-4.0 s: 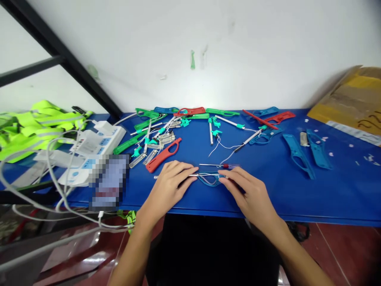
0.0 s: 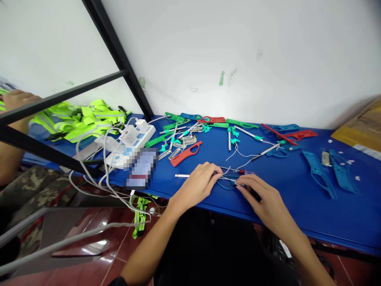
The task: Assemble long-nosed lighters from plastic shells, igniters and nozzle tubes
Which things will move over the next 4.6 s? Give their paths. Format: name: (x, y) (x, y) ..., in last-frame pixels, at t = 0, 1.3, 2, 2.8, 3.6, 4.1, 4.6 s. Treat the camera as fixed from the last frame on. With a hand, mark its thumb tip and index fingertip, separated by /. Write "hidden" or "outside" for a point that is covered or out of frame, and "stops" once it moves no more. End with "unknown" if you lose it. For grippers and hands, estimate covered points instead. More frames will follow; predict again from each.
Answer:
blue lighter shell half: (227, 183) (243, 178) stops
metal nozzle tube with wired igniter: (185, 176) (188, 168) (191, 159) (193, 165) (196, 160) (200, 159) (200, 159)
left hand: (222, 174)/(224, 177) (234, 178)/(231, 178) (231, 171)/(230, 174) (229, 178)/(230, 179) (227, 171)/(231, 173) (206, 159)/(208, 152) (193, 141)/(195, 143)
right hand: (240, 187)/(235, 186) (294, 155)/(289, 151) (244, 193)/(245, 182) (326, 136)/(324, 139) (344, 163)/(345, 164) (346, 162)/(349, 168) unknown

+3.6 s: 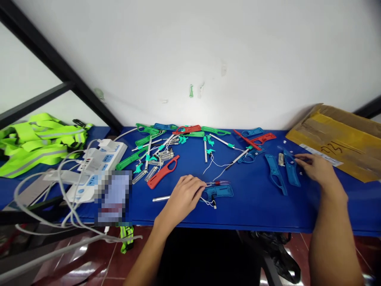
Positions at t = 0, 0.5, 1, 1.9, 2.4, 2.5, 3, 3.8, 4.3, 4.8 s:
clear plastic gas tank: hidden hidden (158, 149) (194, 194) hidden hidden hidden hidden hidden (211, 158)
red lighter shell half: (163, 172) (163, 172) (163, 172) (163, 172) (157, 179) (156, 181) (162, 177) stops
metal nozzle tube with black-sleeved wires: (241, 156) (241, 156) (241, 156) (241, 156) (241, 156) (241, 156) (237, 156) (222, 154) (225, 153) (225, 153)
metal nozzle tube with green collar: (205, 150) (205, 150) (205, 150) (205, 150) (205, 150) (205, 150) (203, 146) (193, 147) stops
blue lighter shell half: (249, 156) (249, 156) (249, 156) (249, 156) (249, 156) (249, 157) (250, 157) (267, 150) stops
left hand: (203, 186)/(207, 187) (182, 180)/(183, 172) (170, 156)/(172, 158) (205, 195)/(201, 192) (195, 156)/(197, 157) (206, 156)/(209, 156) (202, 162)/(203, 162) (200, 181)/(202, 181) (211, 172)/(206, 173) (232, 159)/(224, 165)

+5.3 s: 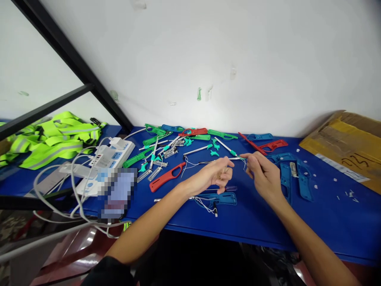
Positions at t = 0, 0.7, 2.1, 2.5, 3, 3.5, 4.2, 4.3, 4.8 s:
clear plastic gas tank: (226, 169) (227, 169) (230, 175) (221, 181) (211, 190) (201, 197) (194, 197) (195, 198) (202, 211)
left hand: (234, 160)/(233, 169) (232, 159)/(227, 172) (235, 166)/(226, 177) (233, 167)/(227, 175) (220, 168)/(217, 173) (205, 202)/(207, 193) (200, 200)/(200, 194) (200, 201)/(200, 195) (205, 214)/(211, 207)
right hand: (248, 158)/(238, 161) (236, 167)/(233, 168) (236, 178)/(231, 177) (236, 172)/(231, 173) (235, 175)/(231, 164) (220, 181)/(218, 167) (231, 196)/(230, 183) (229, 196)/(228, 185) (212, 213)/(209, 213)

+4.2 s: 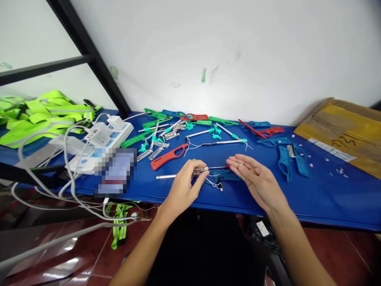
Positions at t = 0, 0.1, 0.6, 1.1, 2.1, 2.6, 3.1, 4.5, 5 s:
clear plastic gas tank: (201, 170) (201, 170) (210, 180) (213, 183) (216, 185) (217, 186) (216, 186) (228, 171) (227, 172)
left hand: (207, 172)/(207, 167) (207, 173)/(207, 168) (213, 182)/(219, 176) (213, 186)/(226, 175) (213, 187)/(230, 174) (212, 187)/(233, 177) (216, 189)/(224, 184) (218, 175)/(215, 176) (217, 173)/(218, 172)
right hand: (239, 165)/(236, 156) (236, 166)/(234, 159) (220, 181)/(217, 181) (221, 183)/(218, 183) (223, 184)/(224, 181) (222, 185)/(223, 183) (230, 186)/(225, 174) (230, 175)/(227, 171) (230, 176)/(225, 171)

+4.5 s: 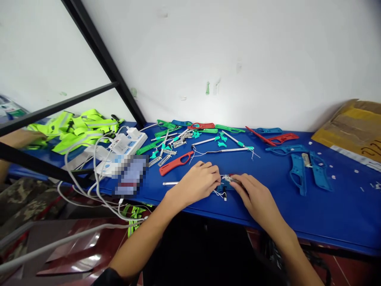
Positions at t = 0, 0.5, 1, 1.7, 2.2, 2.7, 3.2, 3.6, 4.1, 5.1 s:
blue lighter shell half: (225, 184) (220, 182) (216, 185) (215, 186) (214, 188) (214, 185) (219, 186) (217, 188) stops
clear plastic gas tank: (231, 180) (229, 181) (229, 181) (228, 183) (226, 185) (228, 182) (229, 181) (228, 181) (240, 177) (249, 176)
green plastic trigger: (222, 144) (222, 144) (222, 144) (222, 144) (222, 144) (222, 144) (222, 144) (222, 144) (222, 144) (214, 154)
left hand: (221, 183)/(218, 184) (218, 181)/(220, 180) (218, 183)/(221, 181) (218, 183)/(219, 185) (218, 185)/(219, 188) (216, 180)/(219, 176) (203, 192)/(204, 181) (219, 183)/(220, 183) (214, 179)/(216, 185) (211, 175)/(212, 161)
right hand: (233, 184)/(230, 180) (232, 185)/(228, 180) (233, 185)/(227, 178) (232, 187)/(225, 180) (231, 189)/(224, 182) (232, 186)/(227, 178) (231, 184)/(227, 177) (234, 186)/(227, 179) (242, 179)/(237, 176) (218, 152)/(213, 151)

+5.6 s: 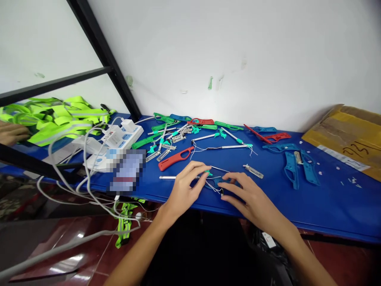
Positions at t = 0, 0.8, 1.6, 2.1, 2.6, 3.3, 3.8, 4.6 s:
blue lighter shell half: (220, 182) (218, 174) (217, 178) (219, 182) (217, 182) (215, 182) (211, 181) (214, 182)
green plastic trigger: (209, 173) (213, 181) (214, 184) (215, 186) (214, 186) (212, 184) (207, 186) (199, 189)
left hand: (208, 173)/(214, 167) (212, 180)/(214, 181) (213, 183)/(215, 184) (214, 186)/(217, 186) (214, 184)/(216, 185) (212, 180)/(214, 181) (202, 174)/(201, 184) (214, 185)/(212, 185)
right hand: (224, 194)/(217, 184) (229, 185)/(219, 178) (226, 182)/(222, 178) (227, 182)/(223, 180) (226, 184)/(221, 180) (223, 187)/(219, 185) (224, 187)/(219, 182) (220, 190)/(217, 183)

